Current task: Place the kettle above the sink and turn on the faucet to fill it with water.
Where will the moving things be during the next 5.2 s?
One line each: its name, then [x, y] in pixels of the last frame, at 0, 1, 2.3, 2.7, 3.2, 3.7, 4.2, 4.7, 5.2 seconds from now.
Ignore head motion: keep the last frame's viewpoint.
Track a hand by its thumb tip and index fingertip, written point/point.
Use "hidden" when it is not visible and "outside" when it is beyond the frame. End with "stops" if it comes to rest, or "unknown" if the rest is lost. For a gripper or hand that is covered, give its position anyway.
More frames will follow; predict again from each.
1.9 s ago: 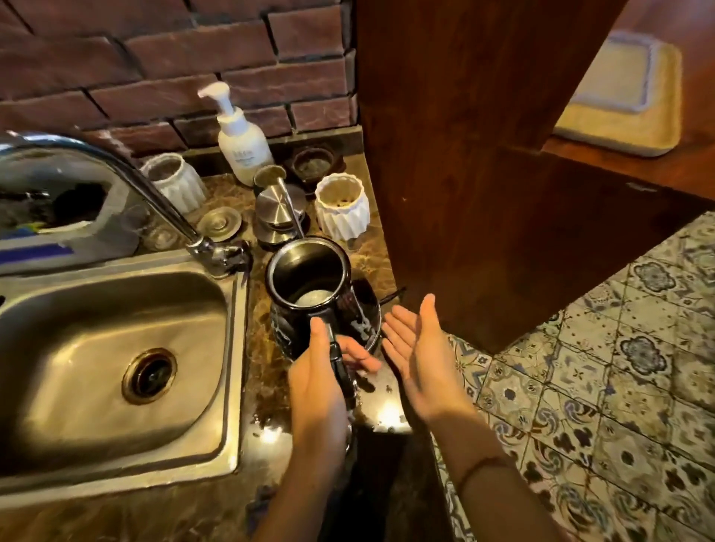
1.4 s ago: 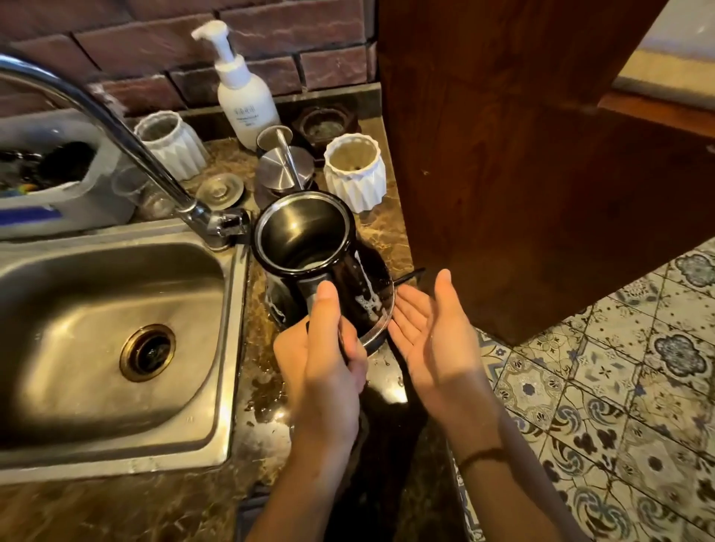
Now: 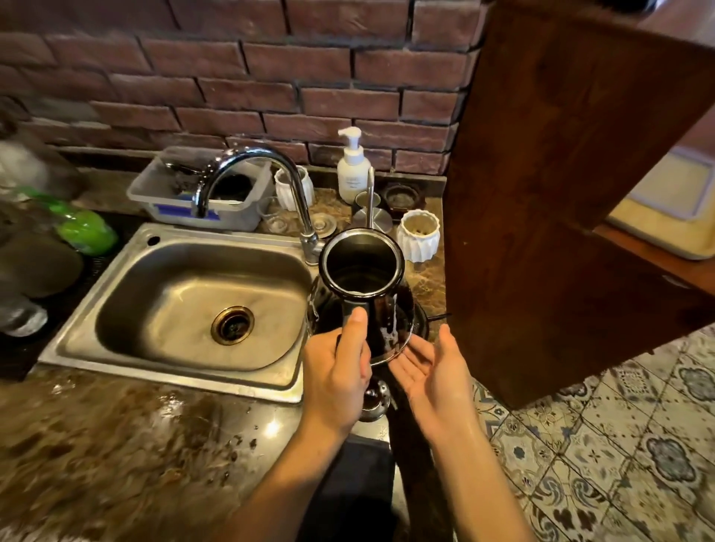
black gooseneck kettle: [361, 297] [17, 363] [128, 287] [149, 271] [171, 269] [172, 258] [183, 254] [182, 255] [174, 255]
left hand: [360, 315]/[367, 377] [13, 378]/[17, 464] [127, 297]/[129, 347] [151, 276]/[150, 323] [196, 285]/[165, 313] [198, 271]/[172, 298] [206, 267]/[185, 293] [203, 268]/[170, 300] [188, 266]/[171, 302]
right hand: [438, 327]/[399, 333] [227, 376]/[191, 384] [239, 319]/[208, 330] [248, 308]/[224, 318] [285, 294]/[281, 295] [314, 247]/[317, 251] [336, 253]/[331, 249] [339, 252]/[336, 249] [340, 252]/[340, 249]

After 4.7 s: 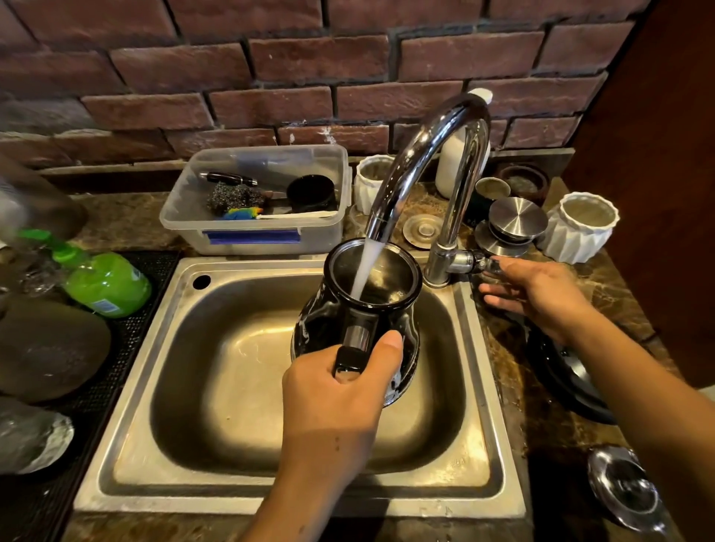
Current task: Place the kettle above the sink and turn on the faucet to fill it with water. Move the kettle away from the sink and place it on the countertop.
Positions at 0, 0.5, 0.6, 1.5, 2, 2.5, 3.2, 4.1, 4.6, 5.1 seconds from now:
black gooseneck kettle: [359, 318] [356, 323] [356, 323] [358, 326] [354, 326] [355, 327] [350, 322] [308, 332] [256, 344] [190, 409]
left hand: [395, 335]/[376, 417] [393, 343]/[380, 421] [392, 344]/[379, 423] [387, 344]/[385, 423] [383, 344]/[367, 422] [384, 351]/[370, 424] [377, 343]/[361, 418] [326, 353]/[309, 449] [257, 388]/[218, 527] outside
right hand: [502, 266]/[487, 261] [504, 265]/[490, 260] [503, 265]/[491, 260] [502, 263]/[490, 261] [503, 264]/[490, 260] [503, 264]/[490, 260] [497, 262]/[488, 294] [396, 372]/[373, 369] [359, 390]/[339, 386] [353, 444]/[331, 435]

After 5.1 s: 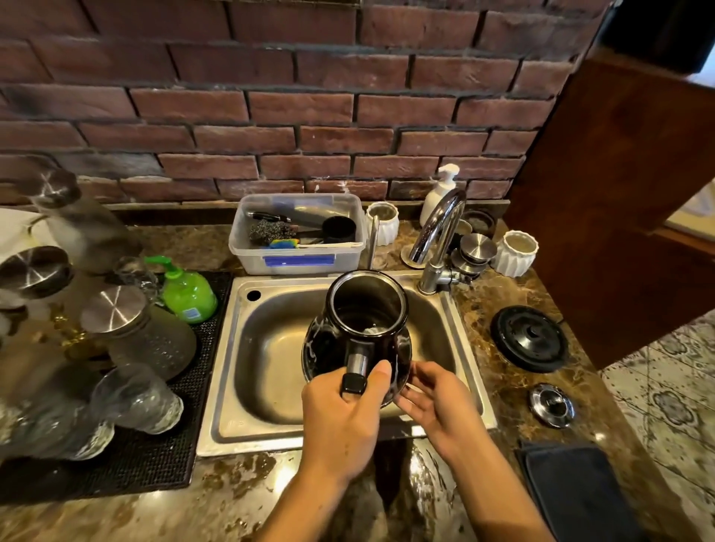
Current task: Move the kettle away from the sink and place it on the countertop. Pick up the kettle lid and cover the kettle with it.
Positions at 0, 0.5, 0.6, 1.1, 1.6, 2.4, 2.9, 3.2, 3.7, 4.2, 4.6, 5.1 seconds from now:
black gooseneck kettle: [359, 336] [373, 385] [377, 401] [391, 484] [386, 513] [382, 510] [378, 501] [383, 505] stops
left hand: [386, 364]/[383, 422] [420, 442]/[425, 514] [430, 469]/outside outside outside outside outside outside [481, 458]/[466, 446] [574, 416]/[580, 413] [544, 397]/[555, 412] [546, 391]/[563, 411]
right hand: [414, 368]/[399, 366] [436, 407]/[422, 409] [440, 420]/[426, 422] [447, 482]/[431, 482] [467, 477]/[416, 512] [460, 482]/[421, 513] [454, 476]/[426, 500] [460, 462]/[439, 470] [539, 456]/[532, 428] [600, 418]/[588, 399] [582, 412]/[570, 390] [577, 411]/[564, 392]

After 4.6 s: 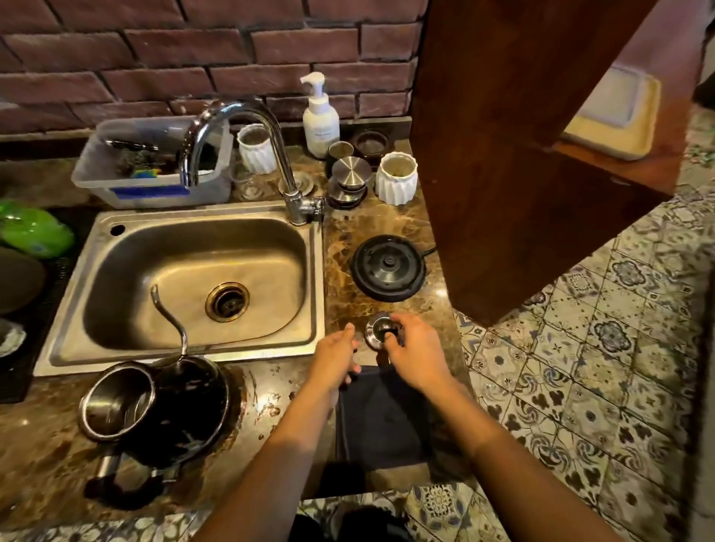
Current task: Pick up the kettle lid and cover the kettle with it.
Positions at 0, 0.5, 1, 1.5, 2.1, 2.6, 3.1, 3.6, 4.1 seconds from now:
round steel kettle lid: [383, 332] [383, 333] [377, 337] [338, 339] [220, 358] [123, 389] [99, 405] [115, 399] [115, 399]
left hand: [352, 323]/[361, 338] [362, 318]/[377, 337] [345, 321]/[361, 331] [284, 330]/[312, 336] [145, 369]/[164, 378] [54, 437]/[78, 396] [45, 436]/[42, 430] [59, 422]/[79, 400] [76, 429]/[83, 388]
right hand: [388, 337]/[390, 317] [394, 337]/[391, 319] [388, 334]/[385, 323] [347, 342]/[345, 328] [218, 370]/[215, 350] [108, 399]/[109, 379] [91, 408]/[91, 390] [94, 409]/[100, 387] [111, 421]/[120, 390]

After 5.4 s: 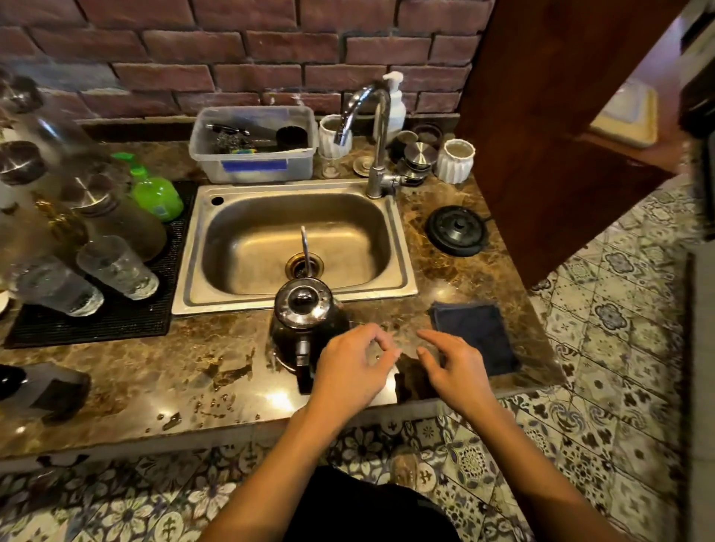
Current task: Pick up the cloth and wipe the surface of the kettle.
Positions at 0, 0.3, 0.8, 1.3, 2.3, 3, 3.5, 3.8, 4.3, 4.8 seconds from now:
dark gray cloth: [475, 336] [475, 336] [475, 336] [479, 324] [456, 317] [362, 334] [339, 340] [332, 340] [329, 326] [334, 309]
left hand: [396, 349]/[389, 354] [456, 370]/[453, 362] [489, 375]/[479, 357] [507, 347]/[496, 339] [451, 290]/[445, 283] [344, 300]/[351, 300] [335, 309]/[348, 308] [331, 281]/[337, 274] [325, 264]/[329, 269] [325, 263]/[328, 266]
right hand: [420, 352]/[417, 334] [479, 366]/[473, 349] [521, 380]/[507, 365] [514, 342]/[504, 333] [474, 286]/[467, 284] [360, 311]/[358, 311] [347, 292]/[337, 285] [343, 293]/[333, 282] [344, 323]/[345, 299] [319, 284]/[318, 285]

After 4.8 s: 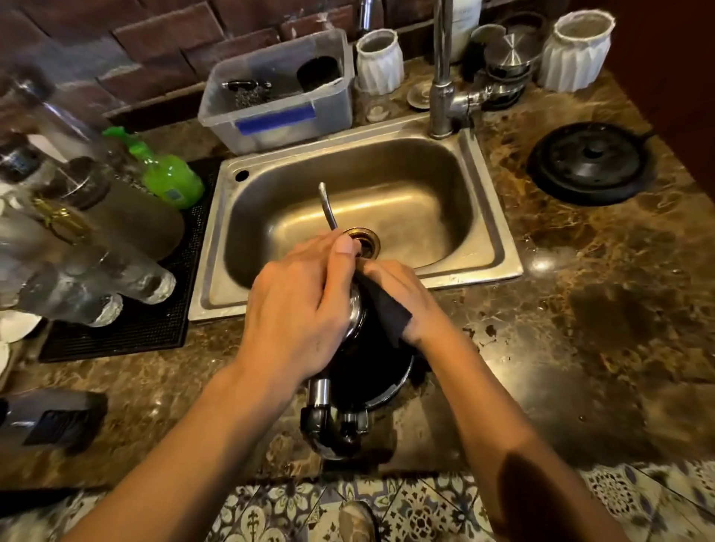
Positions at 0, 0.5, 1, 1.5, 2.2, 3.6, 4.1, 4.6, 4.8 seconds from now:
dark gray cloth: [385, 307] [369, 341] [388, 341] [379, 326] [380, 326] [422, 345] [362, 298] [248, 209] [207, 188]
left hand: [343, 237]/[359, 241] [343, 234]/[358, 251] [334, 231]/[355, 243] [336, 230]/[345, 207] [333, 230]/[354, 229] [326, 234]/[348, 250] [331, 212]/[365, 238] [151, 102]/[128, 104] [98, 115]/[93, 115]
right hand: [352, 273]/[356, 272] [381, 321]/[377, 284] [385, 352]/[404, 303] [378, 299]/[362, 265] [379, 330]/[377, 288] [427, 351]/[409, 336] unknown

